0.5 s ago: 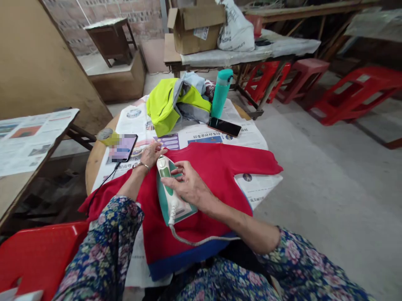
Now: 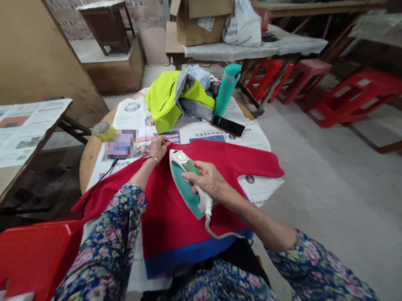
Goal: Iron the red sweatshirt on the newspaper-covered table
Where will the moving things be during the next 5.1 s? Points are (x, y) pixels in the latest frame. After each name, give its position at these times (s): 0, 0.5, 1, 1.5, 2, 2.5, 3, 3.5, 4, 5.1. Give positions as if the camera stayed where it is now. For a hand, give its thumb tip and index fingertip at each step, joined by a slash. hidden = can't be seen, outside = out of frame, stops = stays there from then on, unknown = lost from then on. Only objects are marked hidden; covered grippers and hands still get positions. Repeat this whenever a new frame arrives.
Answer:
white and teal iron: (190, 184) (202, 176) (176, 169) (183, 233) (191, 177) (205, 251) (253, 236) (192, 197) (238, 167) (251, 170)
left hand: (168, 145)/(168, 145) (151, 169)/(152, 161) (138, 183)/(137, 171) (134, 185)/(140, 174) (144, 181)/(142, 175) (140, 180)/(139, 173) stops
right hand: (180, 175)/(187, 175) (192, 172)/(196, 166) (169, 166)/(171, 164) (184, 258)/(182, 241) (180, 182)/(186, 175) (204, 271)/(198, 257) (260, 246)/(253, 247) (175, 194)/(186, 189) (223, 145)/(231, 160) (231, 155)/(240, 155)

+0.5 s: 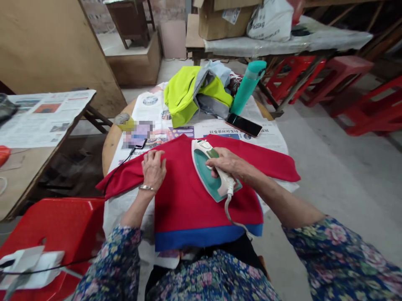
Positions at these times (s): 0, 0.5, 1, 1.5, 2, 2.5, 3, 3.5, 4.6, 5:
white and teal iron: (214, 170) (189, 161) (192, 221) (203, 170) (210, 239) (260, 232) (202, 189) (251, 165) (264, 169) (205, 219)
left hand: (164, 159)/(165, 152) (151, 171)/(150, 160) (147, 173)/(153, 163) (157, 170)/(155, 164) (153, 169)/(153, 163) stops
right hand: (204, 165)/(209, 160) (182, 158)/(184, 156) (191, 242)/(190, 227) (191, 173)/(198, 168) (209, 257)/(204, 244) (266, 243)/(259, 242) (187, 184)/(197, 181) (238, 142)/(245, 157) (245, 153)/(255, 154) (190, 219)/(198, 209)

